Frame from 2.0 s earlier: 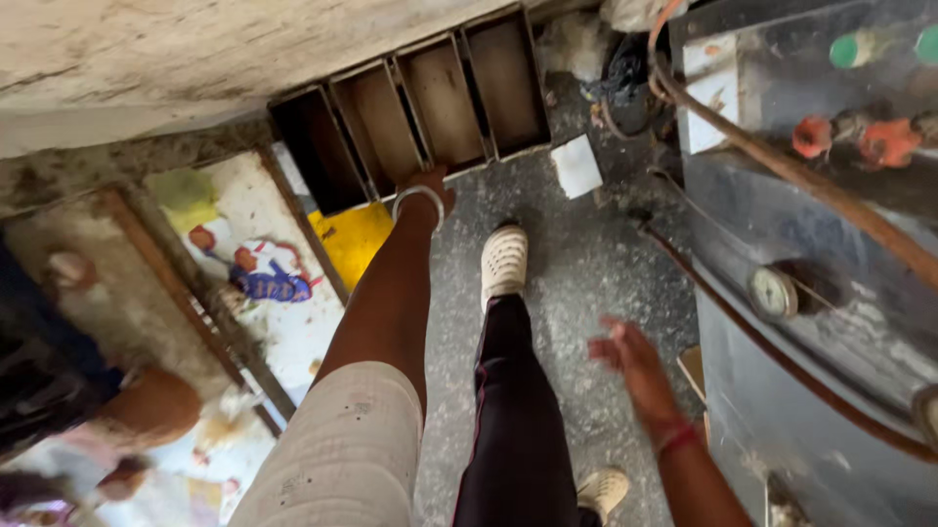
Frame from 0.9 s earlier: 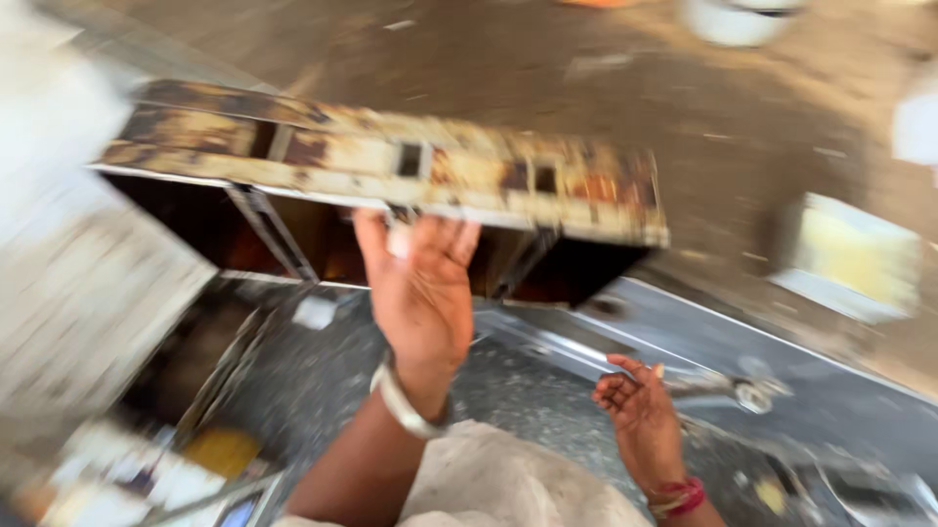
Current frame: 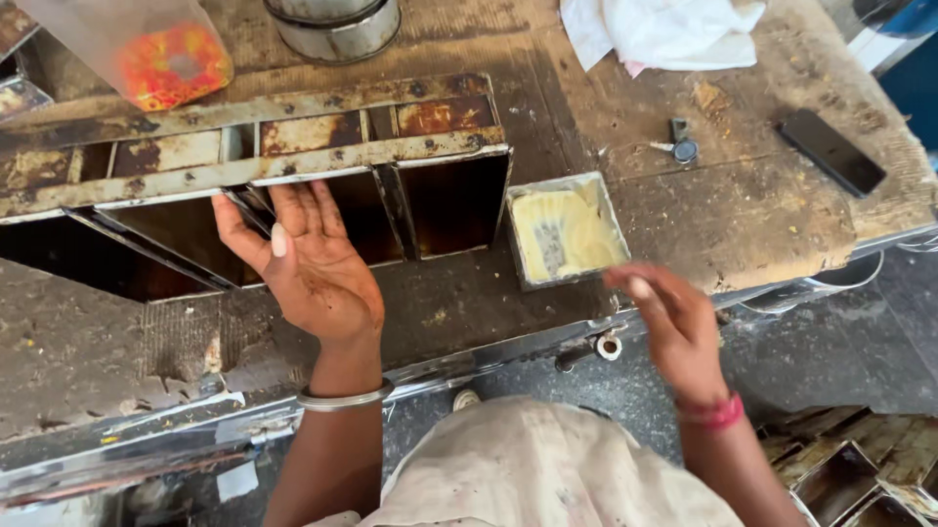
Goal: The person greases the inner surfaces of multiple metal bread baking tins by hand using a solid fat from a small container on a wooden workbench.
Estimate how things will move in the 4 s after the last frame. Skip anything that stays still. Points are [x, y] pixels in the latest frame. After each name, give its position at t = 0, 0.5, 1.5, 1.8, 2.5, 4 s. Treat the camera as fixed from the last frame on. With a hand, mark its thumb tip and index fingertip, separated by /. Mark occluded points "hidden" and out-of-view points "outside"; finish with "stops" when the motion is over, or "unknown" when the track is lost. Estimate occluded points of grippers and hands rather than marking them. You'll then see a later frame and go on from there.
four-compartment metal bread tin: [249, 190] [240, 178] [240, 178] [240, 178] [216, 168] [212, 177]
small square metal container of fat: [566, 231] [545, 215] [563, 203] stops
left hand: [272, 240]/[215, 198] [297, 360]/[237, 326] [206, 267]/[120, 208] unknown
right hand: [634, 288]/[617, 274] [546, 272]/[512, 242] [465, 223]/[391, 242] [325, 264]/[264, 268] [15, 271]/[48, 202] [142, 287]/[178, 203]

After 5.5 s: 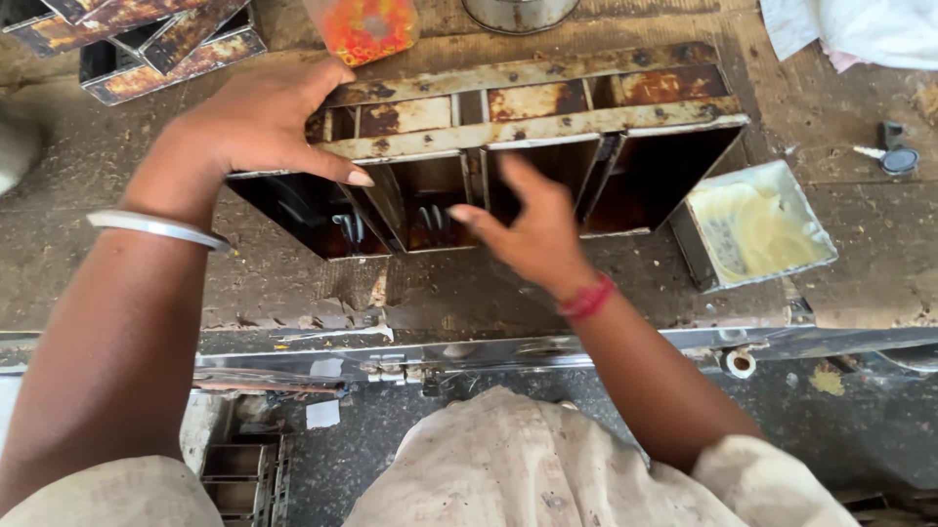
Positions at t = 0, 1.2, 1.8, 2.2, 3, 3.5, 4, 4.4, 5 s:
left hand: [355, 181]/[347, 88] [341, 189]/[337, 108] [336, 195]/[335, 93] [357, 183]/[353, 105] [378, 183]/[355, 104] [387, 180]/[358, 65] [379, 175]/[365, 85] [382, 177]/[366, 80] [365, 177]/[356, 89]
right hand: [462, 217]/[496, 156] [572, 221]/[596, 163] [562, 285]/[594, 287] [463, 197]/[468, 169] [362, 265]/[406, 244] [352, 238]/[398, 234] [253, 257]/[276, 178] [276, 283]/[338, 264] [575, 299]/[591, 307]

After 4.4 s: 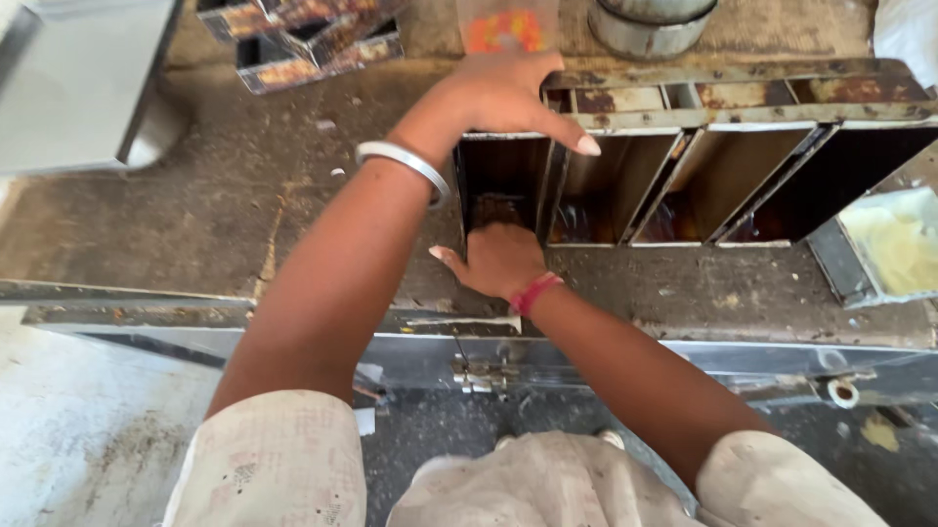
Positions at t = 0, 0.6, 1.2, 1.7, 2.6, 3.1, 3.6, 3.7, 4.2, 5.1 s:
four-compartment metal bread tin: [674, 154] [673, 153] [610, 159] [601, 166] [584, 177] [571, 175] [576, 164] [580, 179] [610, 162] [582, 146]
left hand: [579, 157]/[556, 73] [577, 152]/[557, 78] [538, 171]/[532, 99] unknown
right hand: [435, 255]/[481, 246] [737, 291]/[761, 297] [915, 278]/outside outside/[923, 336] outside [869, 295]/outside outside outside/[934, 289] [877, 285]/outside outside

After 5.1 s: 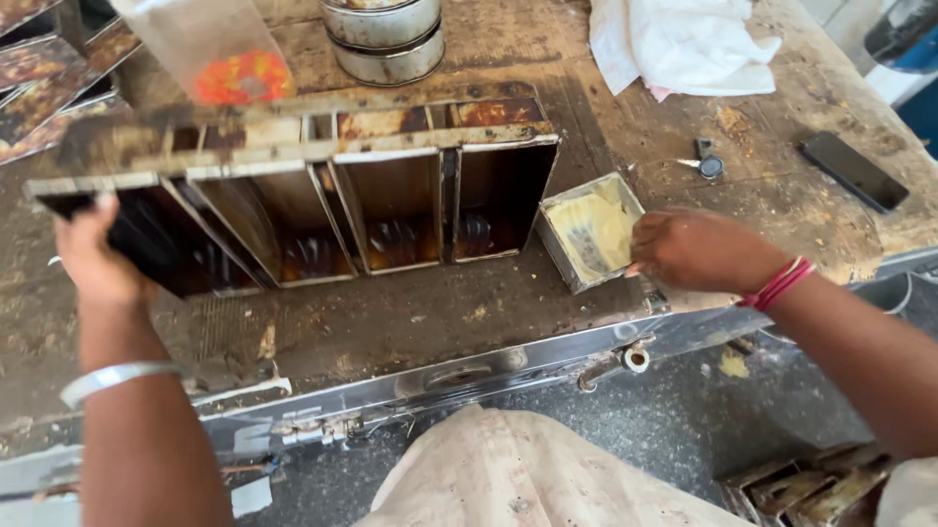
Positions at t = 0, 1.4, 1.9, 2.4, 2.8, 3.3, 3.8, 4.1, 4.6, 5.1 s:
four-compartment metal bread tin: [319, 187] [314, 197] [340, 180] [316, 202] [314, 196] [314, 197] [333, 202] [339, 214] stops
small square metal container of fat: [592, 231] [619, 237] [587, 239] stops
left hand: [105, 202]/[86, 164] [576, 147]/[590, 103] [218, 166]/[196, 132] [222, 180]/[200, 143] [214, 179]/[196, 152] [209, 175]/[189, 153] [220, 196]/[197, 152] [213, 195]/[199, 155] [213, 190]/[195, 151] [202, 179]/[204, 163]
right hand: [643, 269]/[632, 265] [641, 265]/[632, 248] [397, 281]/[336, 303] [194, 331]/[202, 292] [124, 345]/[162, 283] [138, 377]/[189, 321] [291, 268]/[267, 236] [285, 324]/[270, 261] [243, 334]/[263, 270] [241, 334]/[288, 272]

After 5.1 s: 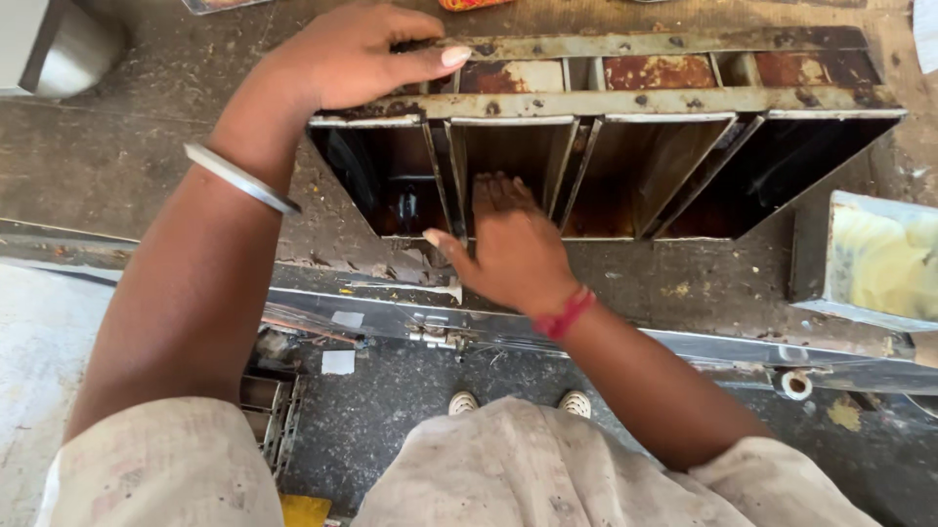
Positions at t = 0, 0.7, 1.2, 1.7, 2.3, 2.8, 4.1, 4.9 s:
four-compartment metal bread tin: [583, 139] [581, 135] [566, 141] [566, 142] [577, 145] [574, 141] [523, 136] [460, 144]
left hand: [461, 70]/[443, 49] [462, 73]/[442, 20] [448, 81]/[427, 53] [446, 76]/[425, 50] [457, 79]/[431, 62] [449, 77]/[425, 61] [423, 64]/[405, 58] [357, 83]/[342, 93]
right hand: [434, 242]/[483, 189] [536, 221]/[576, 147] [529, 212]/[572, 157] [498, 314]/[542, 250] [557, 282]/[574, 263] [448, 258]/[487, 234] [681, 209]/[691, 166] [889, 263]/[904, 274]

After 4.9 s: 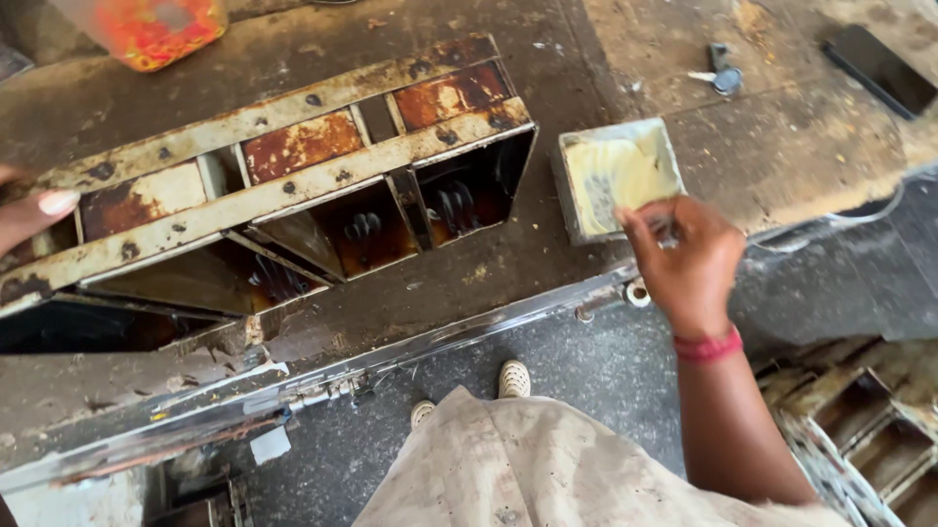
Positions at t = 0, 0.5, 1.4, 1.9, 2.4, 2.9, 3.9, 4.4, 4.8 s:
four-compartment metal bread tin: [246, 220] [265, 225] [285, 205] [265, 211] [251, 211] [265, 204] [277, 195] [286, 191] [276, 218]
small square metal container of fat: [619, 180] [619, 180] [619, 180] [619, 180] [619, 180] [606, 203] [541, 294] stops
left hand: [83, 207]/[76, 220] [102, 204]/[106, 211] [107, 186]/[102, 178] [176, 208]/[121, 120] [152, 151]/[126, 94] [157, 145]/[129, 91] [175, 138]/[133, 75] [159, 250]/[148, 80] [142, 230]/[156, 100]
right hand: [627, 211]/[643, 214] [570, 313]/[627, 251] [698, 254]/[644, 228] [633, 233]/[679, 169] [613, 294]/[631, 253] [620, 246]/[658, 241] [456, 159]/[418, 109] [464, 188]/[460, 160] [461, 178]/[438, 145]

